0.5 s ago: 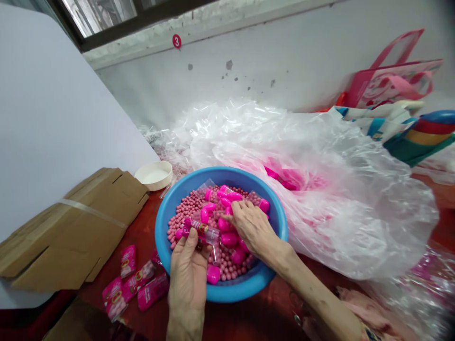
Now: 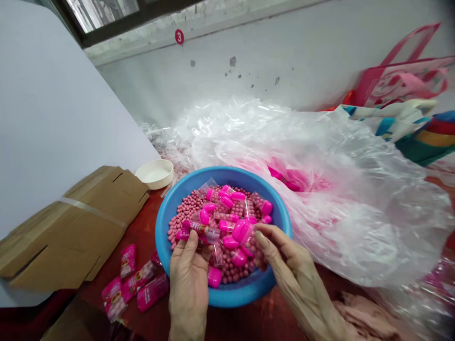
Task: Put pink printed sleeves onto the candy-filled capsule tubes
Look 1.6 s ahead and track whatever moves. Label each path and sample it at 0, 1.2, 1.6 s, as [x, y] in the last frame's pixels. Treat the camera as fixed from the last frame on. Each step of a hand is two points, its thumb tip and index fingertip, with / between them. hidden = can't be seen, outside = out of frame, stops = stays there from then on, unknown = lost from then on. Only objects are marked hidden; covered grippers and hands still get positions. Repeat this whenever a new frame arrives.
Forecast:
pink printed sleeve: [201, 232] [211, 234] [223, 236]
pink-capped candy capsule tube: [244, 232] [237, 244] [241, 245]
left hand: [200, 229]/[193, 228] [208, 234]/[203, 231] [231, 237]/[222, 232]
right hand: [257, 232]/[248, 231] [249, 256]/[245, 240] [245, 261]/[249, 238]

